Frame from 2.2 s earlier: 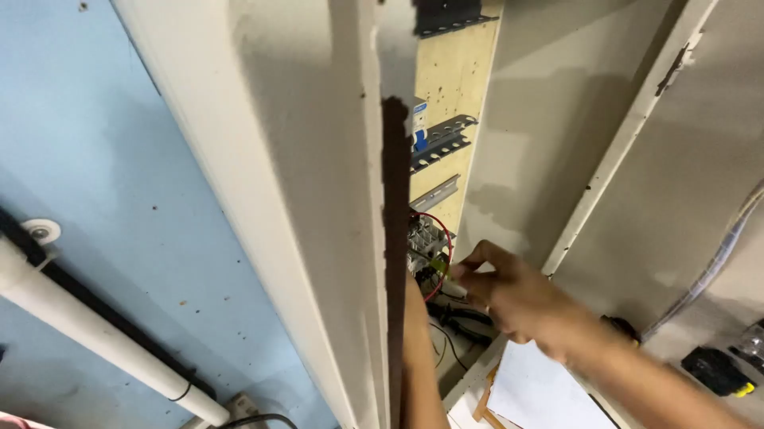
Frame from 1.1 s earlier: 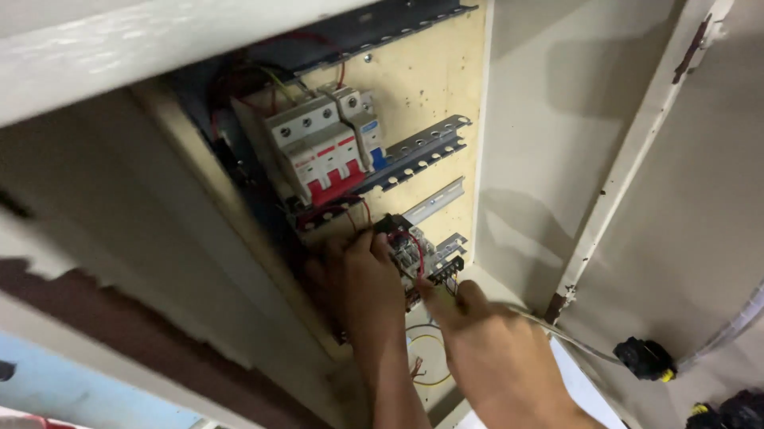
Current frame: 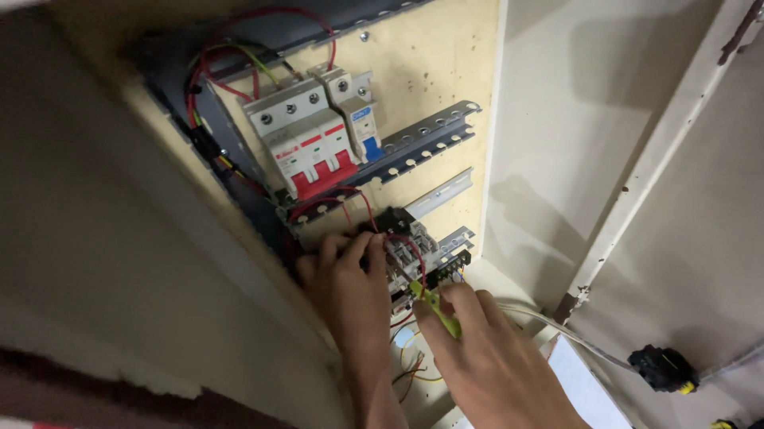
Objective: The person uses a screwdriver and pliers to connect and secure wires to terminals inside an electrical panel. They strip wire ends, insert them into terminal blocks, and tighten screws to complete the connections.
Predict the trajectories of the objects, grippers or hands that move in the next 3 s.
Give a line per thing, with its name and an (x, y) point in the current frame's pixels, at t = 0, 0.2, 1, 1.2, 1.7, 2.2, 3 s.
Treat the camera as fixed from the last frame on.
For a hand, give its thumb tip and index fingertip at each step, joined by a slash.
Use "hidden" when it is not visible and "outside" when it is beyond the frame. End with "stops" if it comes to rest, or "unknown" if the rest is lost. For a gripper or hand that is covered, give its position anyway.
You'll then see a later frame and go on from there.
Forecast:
right hand: (455, 333)/(428, 301) (450, 333)/(430, 306) (478, 335)/(446, 326) (466, 346)/(444, 297) (441, 342)/(443, 296) (440, 331)/(434, 313) (431, 341)/(424, 335)

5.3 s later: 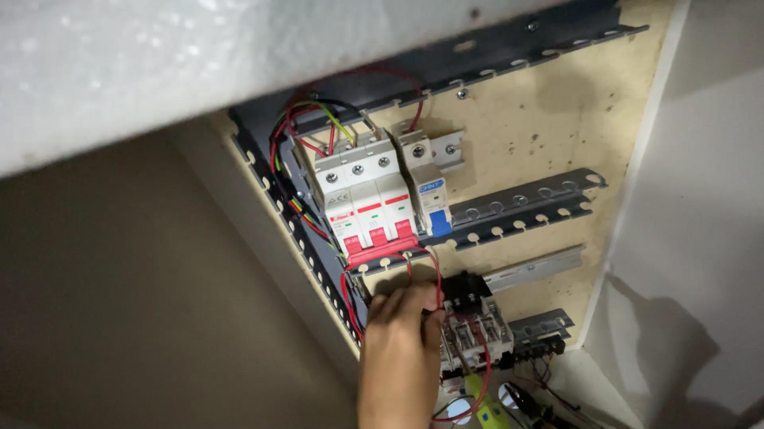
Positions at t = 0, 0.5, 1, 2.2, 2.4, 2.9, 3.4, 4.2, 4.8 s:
yellow-green screwdriver: hidden hidden (488, 417) outside outside outside outside (467, 403) (480, 428)
long red wire: (487, 363) (487, 371) (482, 370) (478, 379) (480, 383) (490, 381) (447, 392) stops
left hand: (433, 320)/(437, 303) (432, 315)/(439, 307) (424, 320)/(443, 311) (417, 359)/(433, 304) (406, 346)/(437, 305) (409, 340)/(441, 304) outside outside/(495, 403) (457, 396)/(482, 404)

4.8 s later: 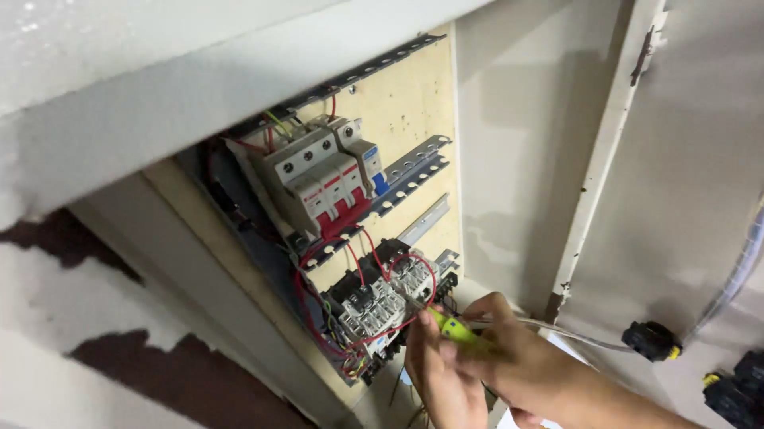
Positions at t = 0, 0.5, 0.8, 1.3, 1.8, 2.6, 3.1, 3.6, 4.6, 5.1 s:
yellow-green screwdriver: (449, 325) (442, 320) (442, 331) (524, 278) (426, 232) (404, 221) (394, 241) (386, 221) (380, 220) (388, 227)
long red wire: (432, 284) (432, 284) (432, 284) (454, 281) (393, 257) (356, 222) (350, 236) (343, 238) stops
left hand: (423, 318)/(440, 314) (413, 314)/(431, 304) (411, 320)/(434, 302) (452, 305)/(386, 289) (423, 304)/(418, 308) (360, 261)/(343, 245) (354, 256)/(351, 249) (355, 250)/(348, 245) (352, 245)/(345, 241) (352, 239)/(339, 236)
right hand: (447, 336)/(461, 333) (448, 335)/(451, 342) (441, 342)/(425, 318) (480, 305)/(477, 275) (398, 243)/(400, 240) (370, 228)/(365, 217) (367, 237)/(361, 218) (354, 227)/(357, 213) (358, 222)/(364, 219) (361, 229)/(366, 207)

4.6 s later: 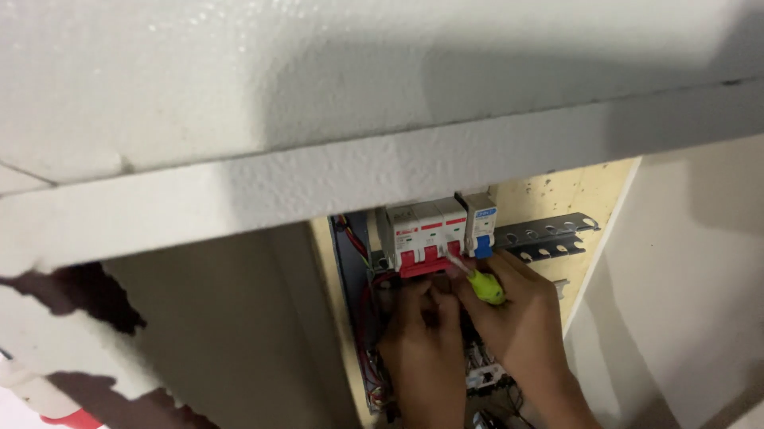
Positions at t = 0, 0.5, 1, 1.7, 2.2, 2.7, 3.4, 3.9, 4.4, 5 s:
yellow-green screwdriver: (482, 284) (487, 295) (467, 308) (473, 308) (505, 311) (485, 299) (467, 344) (469, 390) (490, 417) outside
long red wire: (434, 281) (434, 282) (437, 282) (438, 283) (457, 286) (449, 286) (469, 283) (467, 289) (462, 307) (468, 333)
left hand: (442, 293)/(437, 285) (445, 288)/(434, 277) (439, 295)/(440, 284) (448, 300)/(431, 275) (443, 308)/(428, 312) (432, 317)/(430, 312) (420, 316)/(426, 305) (437, 339)/(428, 326) (464, 387)/(458, 378) outside/(461, 390)
right hand: (458, 275)/(466, 274) (459, 282)/(474, 263) (458, 288)/(453, 264) (464, 295)/(454, 276) (487, 299)/(472, 282) (497, 306)/(466, 280) (478, 357)/(464, 325) (468, 391)/(461, 349) (474, 420)/(472, 402) outside/(476, 412)

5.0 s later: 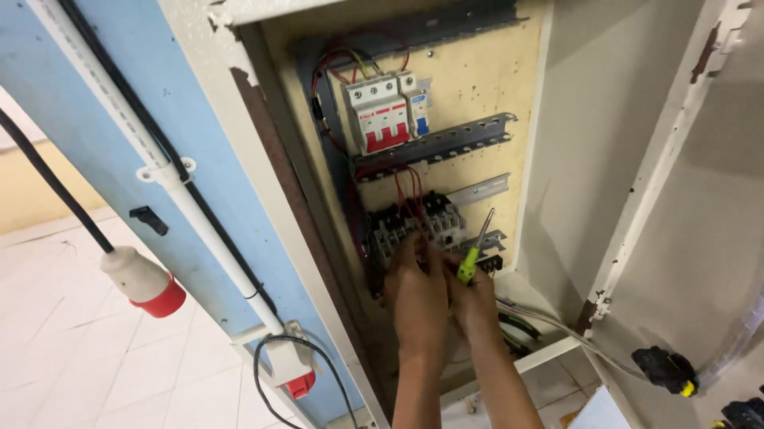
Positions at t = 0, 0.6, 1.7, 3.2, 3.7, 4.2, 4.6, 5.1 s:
yellow-green screwdriver: (469, 262) (504, 290) (505, 304) (497, 301) (498, 301) (486, 314) (458, 357) (466, 368)
black and green pliers: (513, 328) (513, 328) (513, 328) (513, 328) (513, 328) (513, 328) (513, 328) (487, 309)
left hand: (432, 247)/(417, 232) (433, 244)/(413, 215) (428, 227)/(430, 225) (440, 257)/(434, 238) (444, 261)/(436, 245) (443, 264)/(435, 245) stops
right hand: (440, 266)/(435, 256) (477, 287)/(467, 287) (476, 304)/(472, 302) (470, 303)/(464, 301) (473, 303)/(465, 302) (486, 335)/(481, 305) (472, 366)/(459, 352) (493, 326)/(509, 317)

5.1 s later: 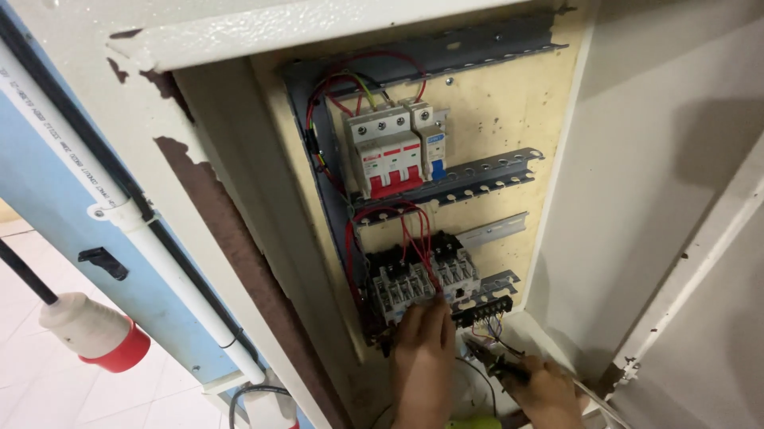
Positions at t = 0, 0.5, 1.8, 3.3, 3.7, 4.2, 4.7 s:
black and green pliers: (497, 361) (493, 360) (424, 329) (394, 308) (399, 301) (401, 307) (409, 307)
left hand: (448, 320)/(446, 301) (444, 314)/(447, 304) (414, 332)/(418, 323) (410, 328)/(407, 321) (405, 327)/(405, 323) (408, 329)/(408, 325) (412, 324)/(411, 324)
right hand: (501, 377)/(518, 365) (496, 379)/(508, 369) (491, 377)/(463, 362) (460, 334)/(465, 339) (462, 320)/(473, 319) (468, 334)/(459, 335) (450, 345)/(463, 326)

